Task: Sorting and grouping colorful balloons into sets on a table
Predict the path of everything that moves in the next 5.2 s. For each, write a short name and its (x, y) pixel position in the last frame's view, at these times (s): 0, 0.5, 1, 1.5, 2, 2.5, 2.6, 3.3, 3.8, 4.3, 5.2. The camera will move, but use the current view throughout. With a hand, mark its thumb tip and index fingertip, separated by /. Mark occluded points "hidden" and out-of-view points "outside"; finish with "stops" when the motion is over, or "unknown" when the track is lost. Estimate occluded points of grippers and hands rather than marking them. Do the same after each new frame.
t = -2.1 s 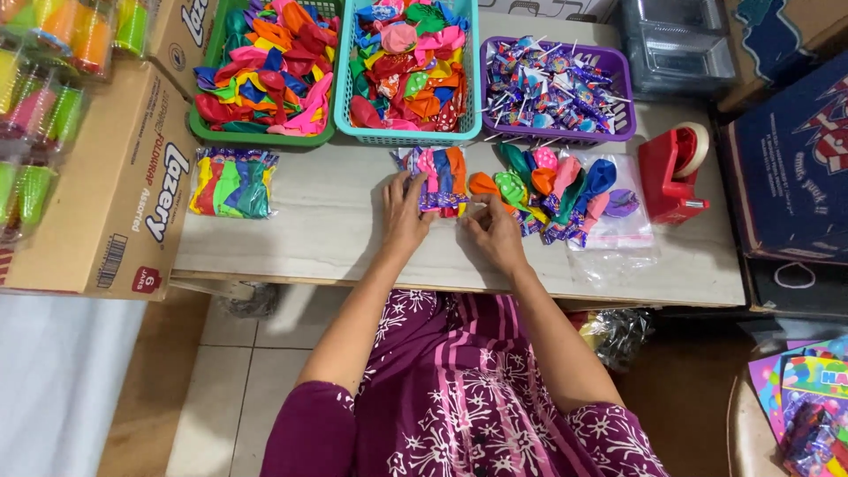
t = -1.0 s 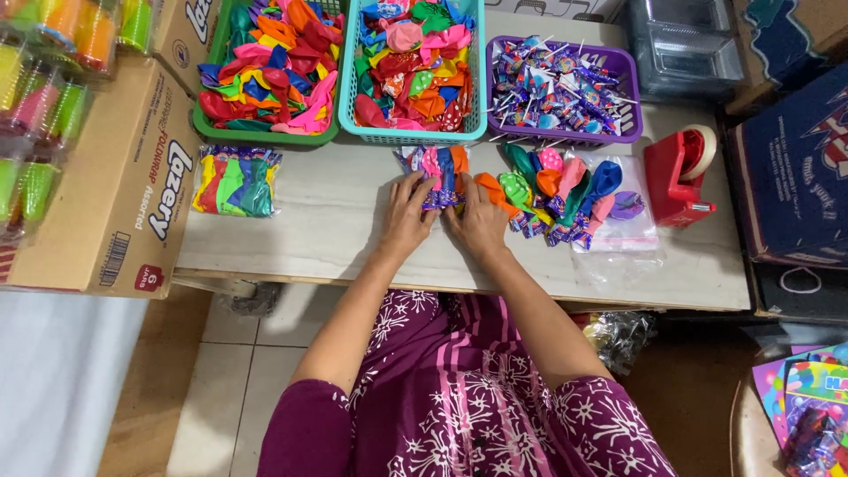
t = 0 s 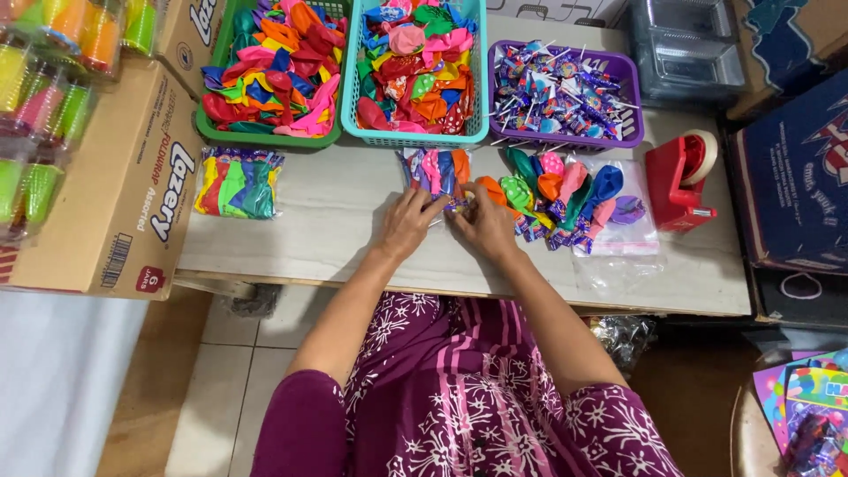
clear plastic bag of pink, blue and orange balloons: (437, 179) (439, 181) (448, 191) (449, 196) (447, 194) (443, 192) (443, 192) (445, 192) (444, 193) stops
left hand: (432, 205)/(445, 201) (434, 206)/(443, 207) (435, 222)/(449, 219) (410, 246)/(428, 236) (407, 240)/(419, 241) (410, 239)/(416, 242) (410, 240)/(414, 244) (410, 237)/(422, 234) (412, 234)/(419, 235) (413, 235)/(416, 238) (416, 241)/(420, 235)
right hand: (452, 217)/(461, 187) (478, 230)/(473, 228) (470, 250)/(478, 246) (479, 246)/(481, 242) (436, 231)/(439, 210) (437, 221)/(439, 203) (438, 227)/(437, 206) (445, 223)/(439, 202) (451, 228)/(441, 205) (487, 243)/(480, 236) (472, 247)/(473, 248)

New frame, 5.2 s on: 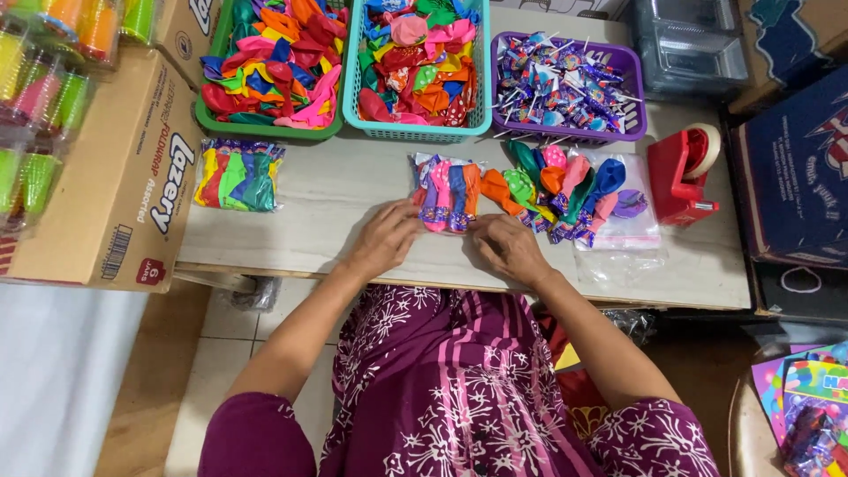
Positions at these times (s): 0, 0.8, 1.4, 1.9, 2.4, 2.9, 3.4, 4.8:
left hand: (416, 234)/(420, 228) (440, 254)/(449, 233) (445, 261)/(449, 228) (449, 259)/(454, 226) (453, 257)/(460, 223) (452, 254)/(461, 226) (418, 244)/(429, 230) (417, 203)/(417, 206)
right hand: (473, 239)/(474, 240) (473, 240)/(472, 241) (473, 242)/(474, 243) (469, 241)/(469, 240) (470, 240)/(470, 237) (475, 243)/(475, 240) (475, 239)/(472, 238) (481, 205)/(481, 207)

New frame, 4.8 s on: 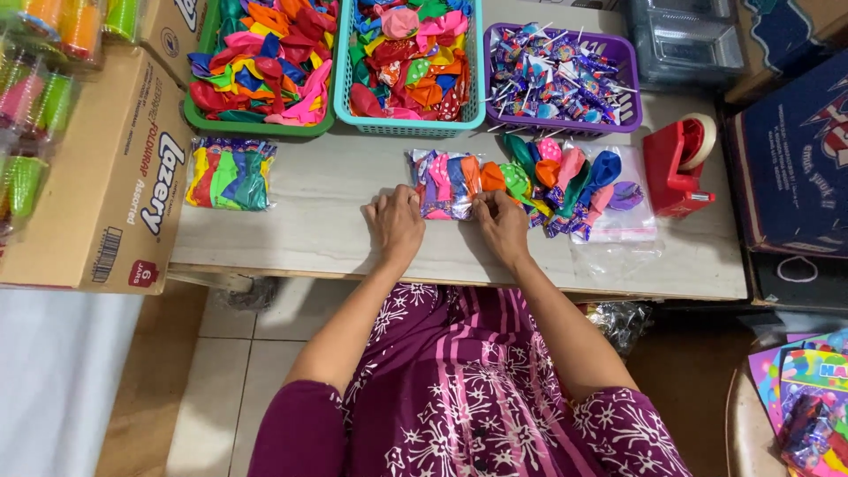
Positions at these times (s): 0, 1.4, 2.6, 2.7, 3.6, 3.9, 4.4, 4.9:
clear plastic bag of pink, blue and orange balloons: (445, 184) (448, 185) (450, 172) (451, 171) (453, 161) stops
left hand: (414, 200)/(413, 203) (432, 222)/(448, 198) (441, 203)/(453, 181) (442, 201)/(452, 181) (445, 183)/(448, 179) (448, 182)/(442, 190) (445, 187)/(444, 189) (448, 191)/(452, 184)
right hand: (478, 201)/(478, 203) (474, 221)/(474, 219) (474, 204)/(474, 203) stops

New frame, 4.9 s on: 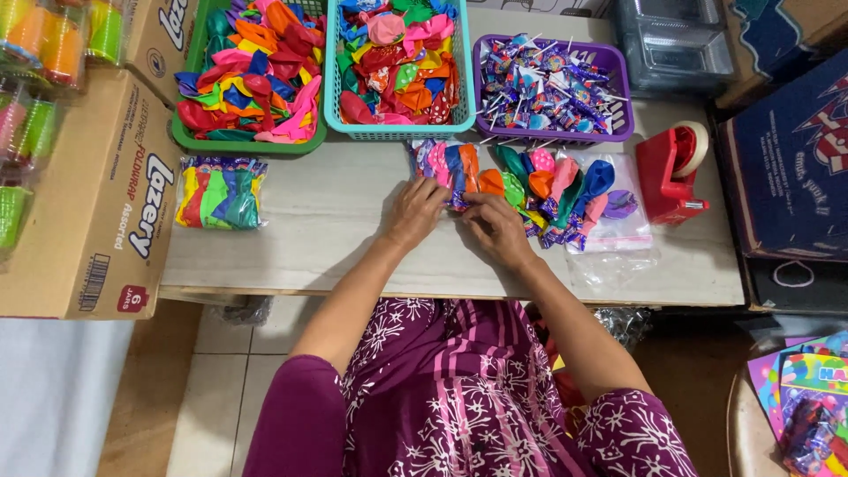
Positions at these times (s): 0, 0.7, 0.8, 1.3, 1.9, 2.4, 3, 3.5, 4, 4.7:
left hand: (442, 204)/(446, 198) (414, 234)/(424, 208) (416, 225)/(422, 207) (415, 198)/(415, 198) (406, 185)/(405, 189) (410, 184)/(406, 193) (455, 224)/(463, 197) (457, 226)/(464, 195) (459, 229)/(464, 195) (465, 228)/(467, 195)
right hand: (465, 219)/(463, 217) (462, 210)/(464, 206) (463, 210)/(465, 206) (471, 201)/(469, 198) (469, 190)/(471, 193) (464, 189)/(470, 191) (462, 188)/(471, 189) (484, 209)/(472, 198) (495, 205)/(484, 191) (703, 199)/(706, 189)

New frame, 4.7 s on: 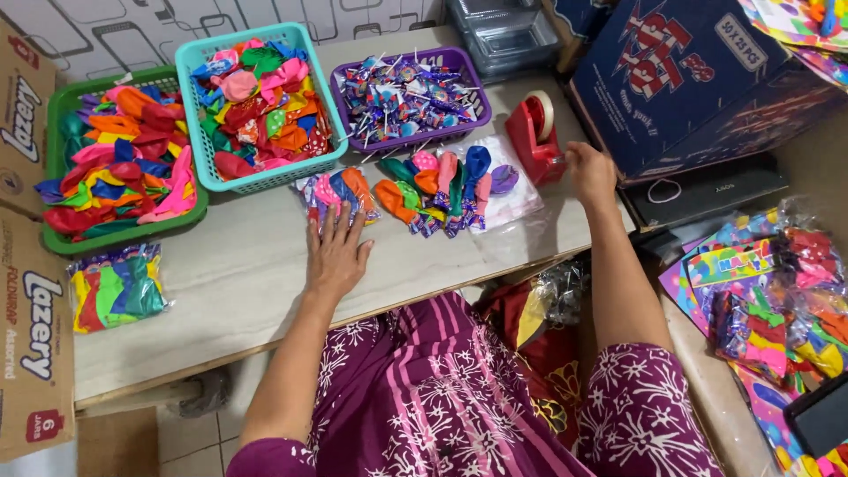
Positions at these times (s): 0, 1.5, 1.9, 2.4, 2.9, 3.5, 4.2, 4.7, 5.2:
clear plastic bag of pink, blue and orange balloons: (335, 197) (353, 194) stops
right hand: (569, 153)/(568, 144) (568, 161)/(577, 157) (569, 165)/(578, 155) (545, 161)/(557, 150) (392, 198)/(393, 192) (383, 204)/(382, 195) (379, 192)/(376, 198) stops

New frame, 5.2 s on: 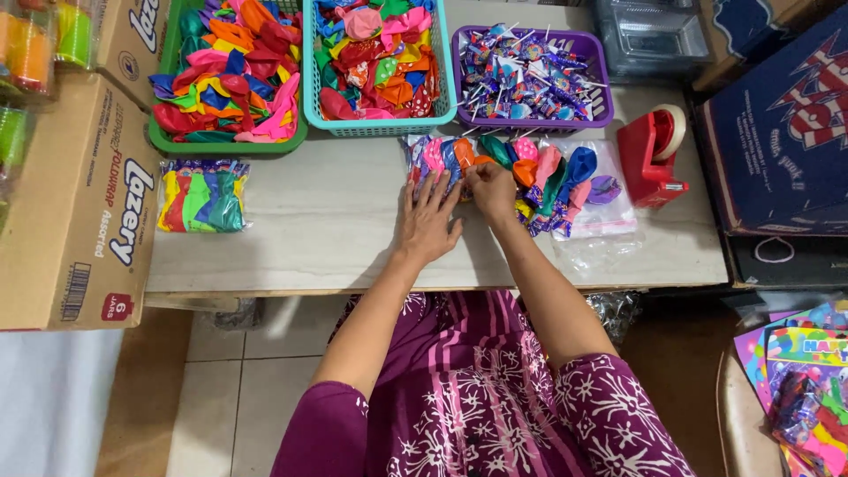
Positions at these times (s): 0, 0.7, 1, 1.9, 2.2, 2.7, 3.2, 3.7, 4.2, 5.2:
left hand: (460, 220)/(462, 182) (461, 220)/(463, 183) (462, 193)/(460, 188) (460, 191)/(462, 192) (457, 194)/(459, 197) (460, 192)/(461, 195) (459, 192)/(460, 194) (460, 198)/(457, 198) (462, 200)/(458, 200) (466, 204)/(460, 202)
right hand: (468, 174)/(467, 173) (498, 162)/(492, 159) (494, 170)/(476, 173) (483, 182)/(470, 190) (482, 184)/(467, 187) (464, 200)/(466, 194) (547, 215)/(551, 208) (627, 216)/(630, 208) (691, 184)/(693, 181) (688, 174)/(696, 168)

